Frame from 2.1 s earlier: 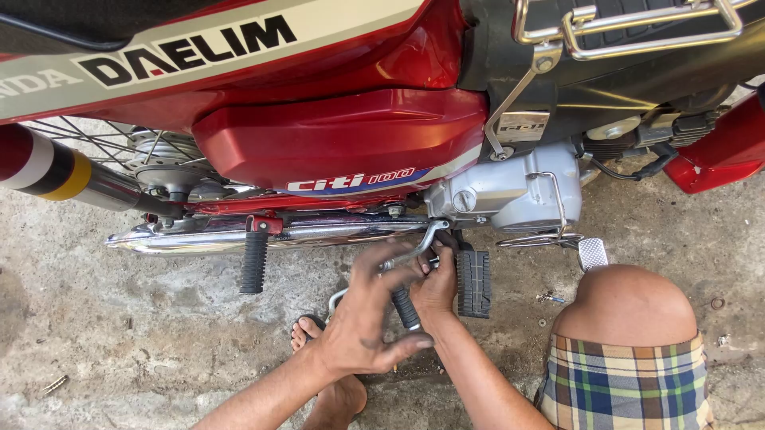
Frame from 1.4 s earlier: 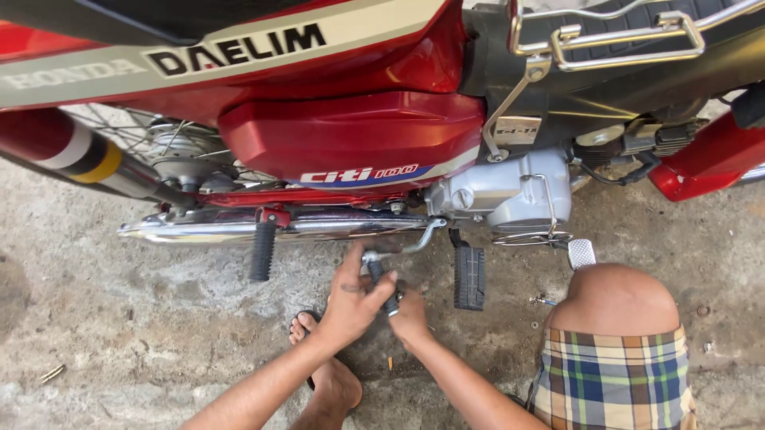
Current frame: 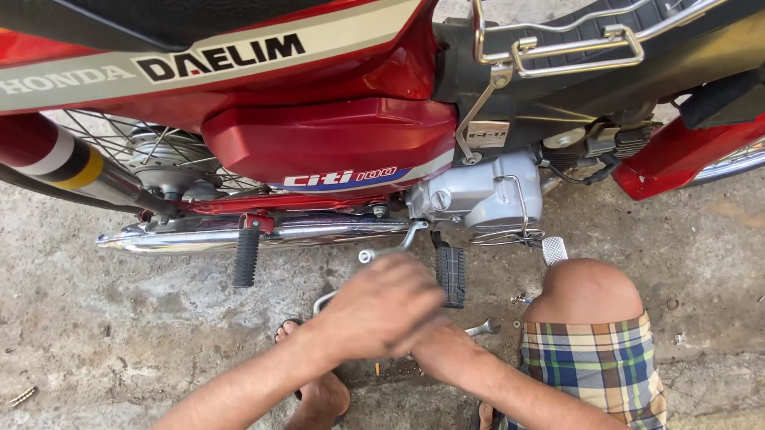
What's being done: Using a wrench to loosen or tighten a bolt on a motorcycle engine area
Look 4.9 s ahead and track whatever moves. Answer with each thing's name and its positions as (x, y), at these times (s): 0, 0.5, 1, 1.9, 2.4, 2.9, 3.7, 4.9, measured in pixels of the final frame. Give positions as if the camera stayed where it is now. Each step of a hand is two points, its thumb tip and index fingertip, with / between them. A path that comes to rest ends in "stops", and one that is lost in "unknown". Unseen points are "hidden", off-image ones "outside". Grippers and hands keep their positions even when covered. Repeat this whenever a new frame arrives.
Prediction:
silver combination wrench: (476, 331) (468, 339) (469, 338) (468, 338) (462, 336) (460, 336) (462, 333) (377, 293)
kick-start lever with rubber grip: (392, 250) (392, 250) (392, 250) (392, 250) (374, 252) (379, 250) (386, 247) (397, 248)
left hand: (434, 324)/(444, 300) (400, 329)/(386, 334) (416, 325)/(395, 326) (436, 333)/(418, 311) (434, 262)/(433, 272) (445, 271)/(439, 269) (445, 325)/(420, 322) (384, 234)/(394, 262)
right hand: (396, 321)/(379, 305) (424, 360)/(414, 369) (426, 367)/(423, 370) (426, 361)/(427, 370) (426, 361)/(418, 369) (424, 365)/(414, 368) (412, 364)/(409, 376) (419, 234)/(413, 246)

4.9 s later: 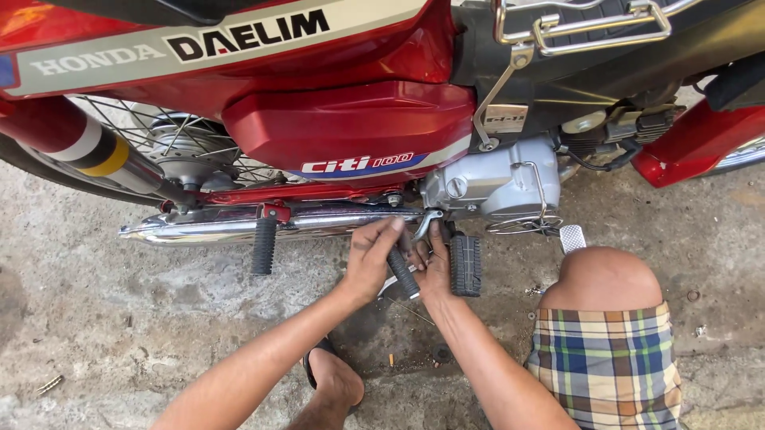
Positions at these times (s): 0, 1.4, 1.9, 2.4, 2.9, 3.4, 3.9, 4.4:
silver combination wrench: (392, 281) (407, 264) stops
left hand: (403, 220)/(412, 248) (397, 220)/(407, 255) (401, 235)/(410, 270) (391, 224)/(401, 259) (386, 212)/(399, 247) (409, 215)/(412, 237) (412, 310)/(399, 314) (402, 309)/(393, 319)
right hand: (435, 223)/(428, 234) (434, 226)/(419, 219) (432, 227)/(421, 228) (431, 228)/(422, 220) (432, 226)/(423, 218) (432, 225)/(422, 223) (433, 228)/(430, 235) (442, 224)/(429, 228)

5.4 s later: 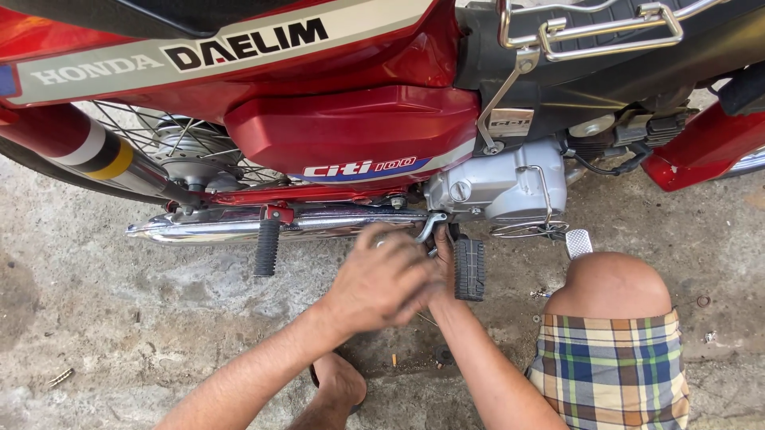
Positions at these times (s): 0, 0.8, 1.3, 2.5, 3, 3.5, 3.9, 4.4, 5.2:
silver combination wrench: hidden (401, 271) (411, 264) (404, 268) (408, 272) (412, 272) (410, 276) (413, 278) (420, 299)
kick-start lever with rubber grip: (415, 240) (395, 244) (405, 244) (402, 244) (393, 250) stops
left hand: (437, 291)/(435, 267) (387, 253)/(379, 228) (412, 252)/(412, 237) (385, 241)/(394, 245) (403, 316)/(390, 320) (408, 320)/(401, 320) (410, 329)/(391, 319) (413, 332)/(397, 317) (444, 320)/(436, 317)
right hand: (435, 227)/(412, 233) (440, 225)/(431, 218) (431, 227)/(425, 218) (433, 227)/(426, 227) (445, 227)/(429, 228) (447, 228)/(433, 232) (437, 228)/(433, 237) (437, 230)/(433, 238) (426, 248)/(420, 257)

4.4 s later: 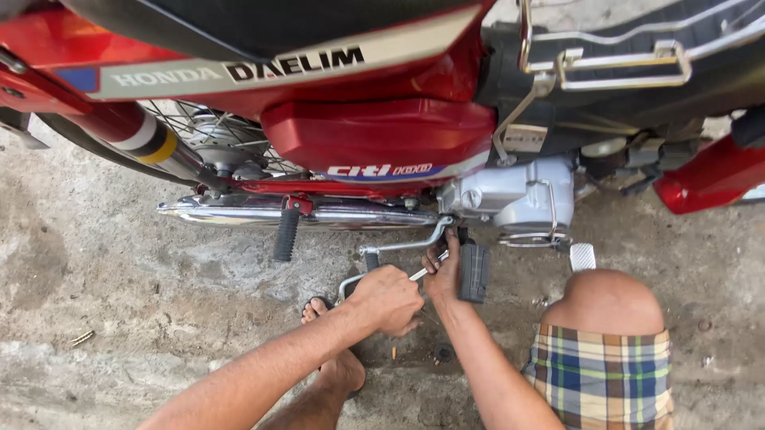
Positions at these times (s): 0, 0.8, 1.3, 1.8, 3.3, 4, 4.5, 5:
silver combination wrench: (421, 274) (425, 294) (427, 305) (426, 304) (411, 306) hidden hidden hidden
kick-start lever with rubber grip: (399, 246) (399, 246) (399, 246) (399, 246) (399, 246) (399, 246) (414, 242) (414, 240)
left hand: (415, 322)/(402, 308) (445, 315)/(439, 311) (415, 305)/(401, 306) (410, 322)/(401, 316) (436, 380)/(420, 364) (411, 317)/(411, 295) (384, 256)/(391, 235) (372, 287)/(376, 267)
right hand: (448, 231)/(444, 238) (436, 247)/(429, 255) (436, 245)/(437, 256) (436, 247)/(428, 255) (431, 249)/(422, 264) (444, 255)/(437, 259) (435, 252)/(462, 231) (435, 251)/(443, 243)

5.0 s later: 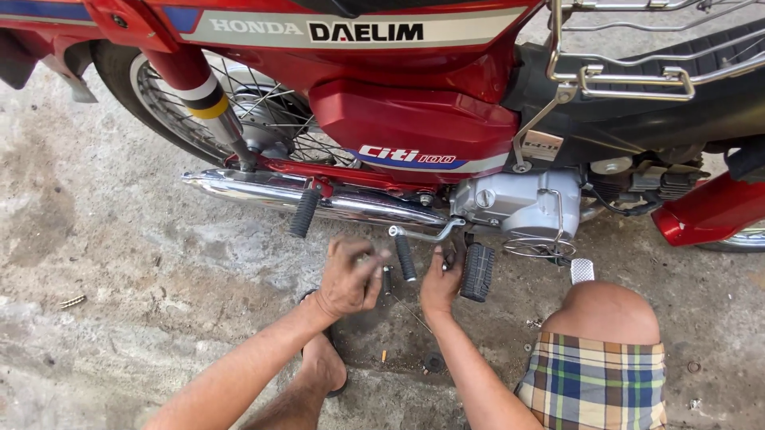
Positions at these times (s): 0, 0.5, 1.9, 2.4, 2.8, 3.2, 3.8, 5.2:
silver combination wrench: hidden hidden (415, 289) (420, 316) (471, 254) (500, 251) (536, 246) (523, 249)
left hand: (381, 266)/(388, 246) (417, 280)/(427, 257) (395, 273)/(395, 262) (399, 279)/(396, 261) (401, 276)/(392, 246) (395, 281)/(395, 233) (394, 276)/(396, 234) (399, 268)/(402, 254)
right hand: (440, 248)/(448, 242) (430, 249)/(429, 244) (409, 287)/(402, 281) (408, 316)/(405, 273) (450, 250)/(449, 239) (465, 232)/(458, 227) (460, 228)/(457, 225) (457, 226)/(454, 223)

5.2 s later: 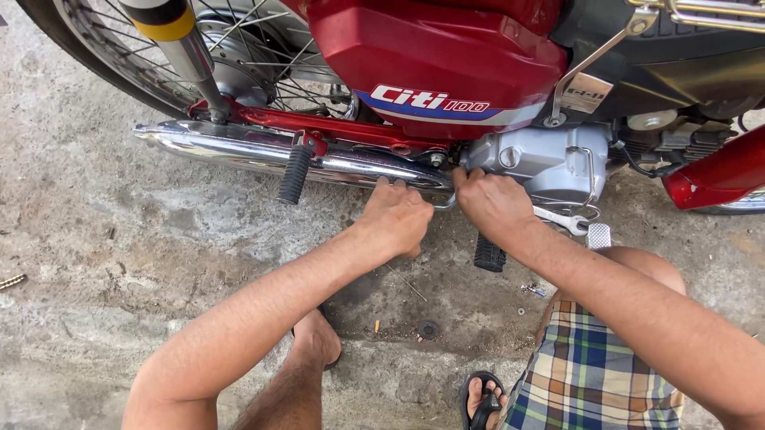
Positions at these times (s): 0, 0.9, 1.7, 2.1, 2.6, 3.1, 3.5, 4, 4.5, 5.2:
silver combination wrench: (547, 215) (563, 232) (502, 301) (502, 302) (510, 298) (511, 297) (514, 296) (515, 296) (517, 295) (494, 314)
kick-start lever with rubber grip: (440, 205) (456, 199) (390, 203) stops
left hand: (409, 237)/(411, 221) (464, 197)/(449, 190) (481, 191)/(472, 182) (487, 190)/(470, 179) (481, 189)/(472, 181) (475, 190)/(470, 183) stops
right hand: (473, 189)/(469, 185) (522, 222)/(529, 232) (479, 301)/(486, 315) (477, 299)/(483, 313) (487, 295)/(495, 307) (489, 294)/(496, 308) (492, 292)/(499, 305) (492, 292)/(498, 305) (495, 293)/(501, 306) (474, 312)/(470, 319)

